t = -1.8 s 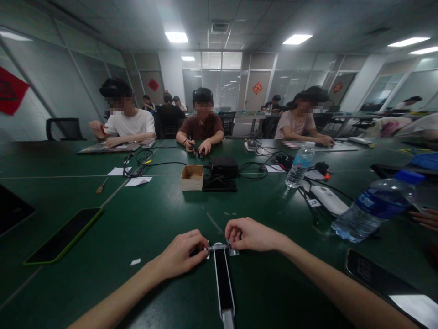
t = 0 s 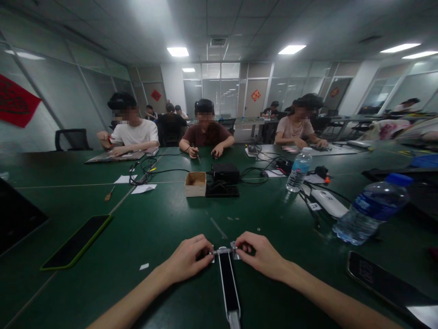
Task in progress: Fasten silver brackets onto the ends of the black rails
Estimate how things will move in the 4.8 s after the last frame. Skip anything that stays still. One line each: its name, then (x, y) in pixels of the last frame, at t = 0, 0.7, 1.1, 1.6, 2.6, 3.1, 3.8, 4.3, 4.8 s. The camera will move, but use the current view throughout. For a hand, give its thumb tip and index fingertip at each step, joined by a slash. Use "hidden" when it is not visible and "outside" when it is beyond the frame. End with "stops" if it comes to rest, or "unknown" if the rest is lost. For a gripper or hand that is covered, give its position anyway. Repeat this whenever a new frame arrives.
small metal nut: (259, 229) (259, 229) (259, 229) (259, 229) (252, 231) (224, 250) hidden hidden hidden
left hand: (211, 256)/(213, 254) (212, 256)/(213, 255) (212, 256)/(213, 255) (211, 255)/(213, 255) (210, 257)/(210, 254) (223, 257)/(225, 251) (207, 257)/(212, 254) stops
right hand: (237, 252)/(234, 250) (237, 249)/(232, 250) (237, 246)/(233, 249) (240, 246)/(234, 249) (249, 235)/(245, 232) (221, 248)/(226, 246) (240, 252)/(237, 251) stops

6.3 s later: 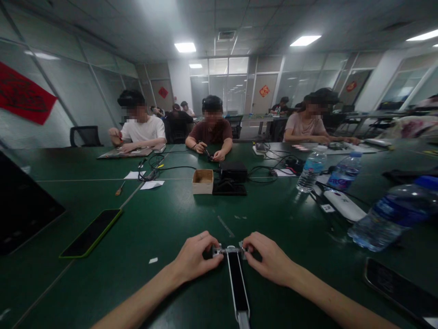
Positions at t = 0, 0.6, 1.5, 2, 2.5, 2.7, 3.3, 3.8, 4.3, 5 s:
silver bracket: (218, 251) (211, 263) (273, 196) (270, 193) stops
right hand: (247, 254)/(242, 252) (226, 286)/(231, 265) (285, 192)/(282, 186) stops

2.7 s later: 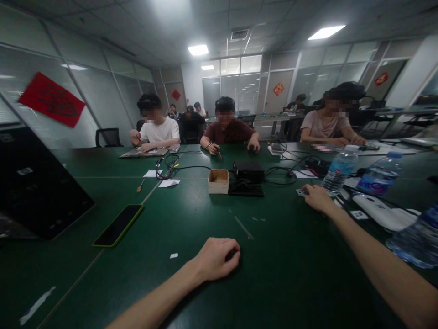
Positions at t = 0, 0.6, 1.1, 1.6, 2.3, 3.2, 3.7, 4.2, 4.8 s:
silver bracket: (301, 192) (301, 191) (305, 190) (305, 190) (305, 190) (294, 199) stops
right hand: (307, 195)/(302, 190) (306, 195)/(301, 190) (307, 195)/(301, 189) (307, 195)/(301, 189) (308, 195)/(301, 189) (308, 190)/(325, 191) unknown

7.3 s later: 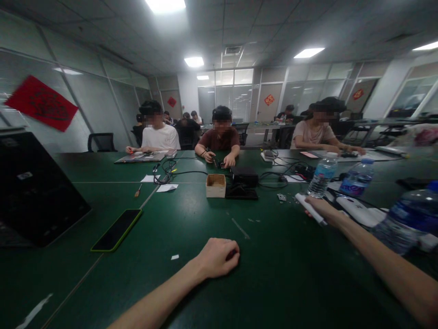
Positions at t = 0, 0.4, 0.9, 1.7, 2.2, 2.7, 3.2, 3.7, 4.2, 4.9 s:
black rail with silver frame: (306, 220) (262, 280) (254, 286) (251, 277) stops
silver bracket: (281, 197) (281, 197) (281, 197) (281, 197) (281, 197) (281, 197) (284, 192) (280, 200) (279, 211) (263, 231)
silver bracket: hidden (311, 199) (311, 199) (311, 199) hidden hidden hidden hidden (289, 212) (272, 229)

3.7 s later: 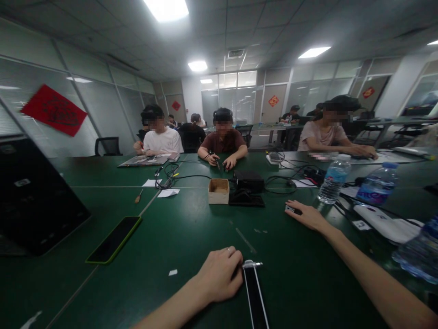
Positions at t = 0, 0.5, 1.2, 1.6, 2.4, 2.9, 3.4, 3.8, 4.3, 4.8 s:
silver bracket: (289, 209) (289, 221) (270, 247) (272, 240) stops
silver bracket: hidden (299, 222) (283, 245) (283, 237) stops
right hand: (287, 210)/(285, 203) (286, 221)/(284, 213) (275, 247)/(271, 223) (292, 226)/(286, 226) (300, 235)/(294, 230) (300, 235)/(301, 237) (298, 235)/(303, 241) (305, 236)/(301, 235) (303, 234)/(300, 236) (271, 262)/(270, 265)

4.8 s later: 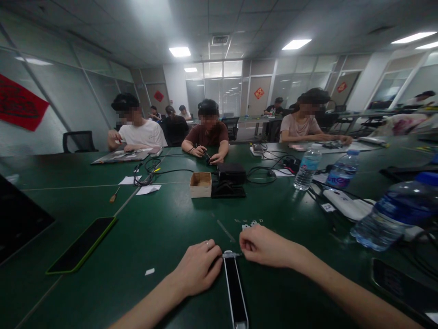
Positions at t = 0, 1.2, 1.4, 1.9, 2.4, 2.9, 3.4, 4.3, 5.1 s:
right hand: (247, 251)/(246, 254) (246, 260)/(243, 256) (244, 257)/(241, 259) (244, 253)/(238, 256) (242, 259)/(238, 258) (244, 259)/(238, 257) (240, 261)/(234, 257) (279, 233)/(276, 233) (255, 230)/(259, 226)

